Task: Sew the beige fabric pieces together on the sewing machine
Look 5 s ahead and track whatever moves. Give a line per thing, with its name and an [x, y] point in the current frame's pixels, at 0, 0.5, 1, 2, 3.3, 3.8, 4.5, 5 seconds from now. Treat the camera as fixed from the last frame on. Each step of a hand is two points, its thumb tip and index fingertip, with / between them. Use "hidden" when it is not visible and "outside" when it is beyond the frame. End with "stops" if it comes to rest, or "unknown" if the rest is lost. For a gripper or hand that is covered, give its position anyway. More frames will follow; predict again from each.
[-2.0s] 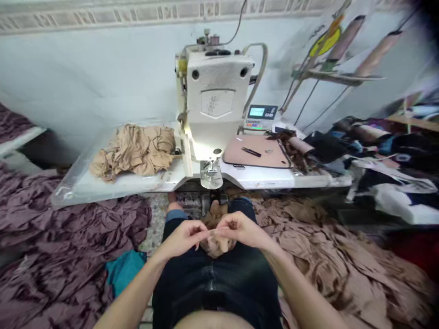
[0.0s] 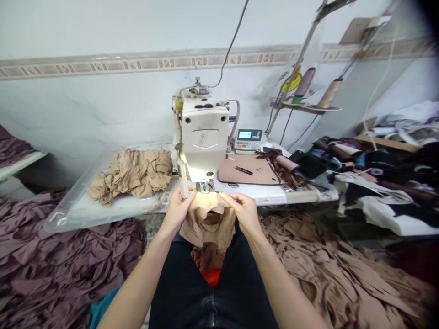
beige fabric piece: [209, 220] [193, 218] [218, 262] [212, 247] [213, 218] [215, 232] [274, 244] hidden
left hand: [197, 192]/[192, 192] [181, 205]/[180, 208] [198, 237]/[195, 243] [198, 230]/[204, 220] [203, 191]/[195, 189] [186, 208]/[186, 206] [130, 184]/[130, 185] [194, 213]/[192, 211]
right hand: [223, 195]/[224, 201] [204, 224]/[200, 226] [208, 253]/[228, 264] [214, 228]/[218, 235] [220, 191]/[219, 197] [236, 228]/[238, 240] [294, 220]/[295, 221] [203, 256]/[206, 251]

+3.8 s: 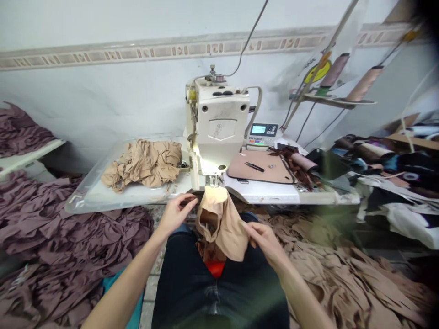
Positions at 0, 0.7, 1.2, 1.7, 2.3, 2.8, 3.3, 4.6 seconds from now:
beige fabric piece: [222, 225] [283, 242] hidden hidden hidden hidden hidden hidden
beige fabric piece: hidden hidden [176, 205] [209, 235] [228, 262] [218, 251] [217, 252] [217, 213]
left hand: [195, 199]/[194, 198] [141, 173]/[141, 174] [203, 204]/[201, 203] [204, 224]/[205, 219] [219, 250]/[214, 250] [214, 238]/[212, 241] [214, 231]/[209, 241] [210, 187]/[203, 185]
right hand: [244, 223]/[246, 235] [308, 219]/[309, 220] [210, 246]/[213, 242] [207, 237]/[208, 239] [226, 253]/[225, 250] [223, 240]/[225, 247] [222, 237]/[225, 244] [229, 188]/[232, 196]

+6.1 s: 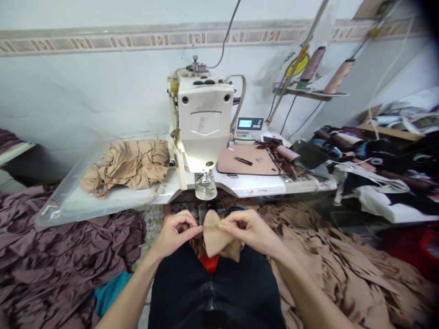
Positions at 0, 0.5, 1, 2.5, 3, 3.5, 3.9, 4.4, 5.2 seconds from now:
beige fabric piece: [219, 236] [214, 249] [211, 233] [217, 227] [232, 218] hidden hidden hidden hidden
beige fabric piece: hidden hidden hidden hidden hidden [144, 166] [197, 233] [217, 247] [210, 224]
left hand: [201, 228]/[197, 232] [206, 234]/[207, 234] [198, 216]/[204, 218] [153, 187]/[154, 189] unknown
right hand: [218, 227]/[223, 235] [218, 229]/[223, 238] [215, 209]/[217, 219] [236, 227]/[239, 240] [261, 223]/[260, 229] [252, 218]/[253, 232] [193, 234]/[194, 241] [211, 234]/[212, 241] [216, 210]/[214, 217]

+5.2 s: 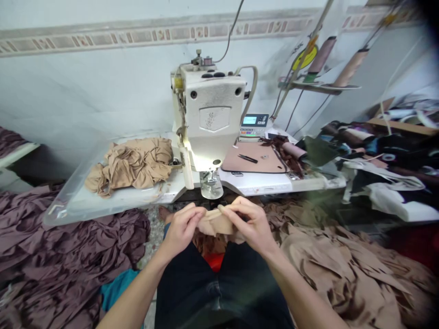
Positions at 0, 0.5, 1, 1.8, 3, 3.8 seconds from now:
beige fabric piece: [217, 224] [213, 215] [218, 207] [199, 213] [218, 241] [218, 206]
left hand: [201, 212]/[207, 217] [205, 191]/[197, 193] [207, 179]/[200, 177] [187, 200]/[187, 202] [205, 225]/[211, 226] unknown
right hand: [224, 210]/[221, 216] [225, 190]/[227, 200] [227, 181]/[229, 188] [204, 215]/[203, 208] [225, 221]/[230, 232] [229, 183]/[229, 189]

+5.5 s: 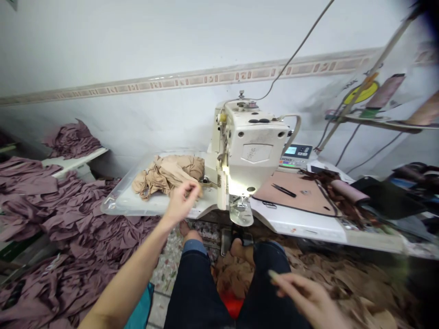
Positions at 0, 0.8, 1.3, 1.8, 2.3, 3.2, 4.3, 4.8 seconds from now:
beige fabric piece: [178, 174] [223, 263] [244, 289] [236, 270] [241, 261] [241, 232] [226, 232] [256, 313]
left hand: [181, 182]/[181, 183] [221, 246]/[223, 240] [237, 274]/[229, 278] [225, 247]/[231, 241] [226, 240]/[233, 243] [235, 205]/[227, 203] [219, 217]/[218, 223] [248, 278]/[240, 285]
right hand: [289, 282]/[289, 285] [219, 268]/[224, 270] [242, 273]/[242, 283] [245, 251]/[246, 264] [254, 245]/[252, 256] [259, 209]/[258, 219] [234, 233]/[231, 241] [242, 296]/[255, 312]

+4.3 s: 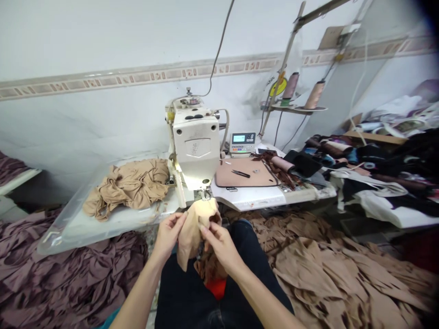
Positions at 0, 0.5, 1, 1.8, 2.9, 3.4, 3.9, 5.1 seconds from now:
beige fabric piece: [195, 228] [229, 290] [215, 263] [211, 234] [221, 237] [270, 250] hidden hidden
beige fabric piece: hidden hidden hidden hidden hidden hidden [107, 198] [189, 248]
left hand: [187, 216]/[188, 221] [219, 263]/[214, 272] [203, 249]/[207, 242] [199, 211]/[194, 215] [155, 210]/[154, 215] [103, 195]/[104, 199] [110, 186]/[104, 197] [180, 238]/[174, 230]
right hand: [201, 227]/[201, 234] [215, 282]/[228, 290] [218, 244]/[222, 253] [218, 209]/[219, 215] [250, 235]/[246, 241] [284, 231]/[285, 233] [257, 248]/[260, 250] [194, 249]/[193, 247]

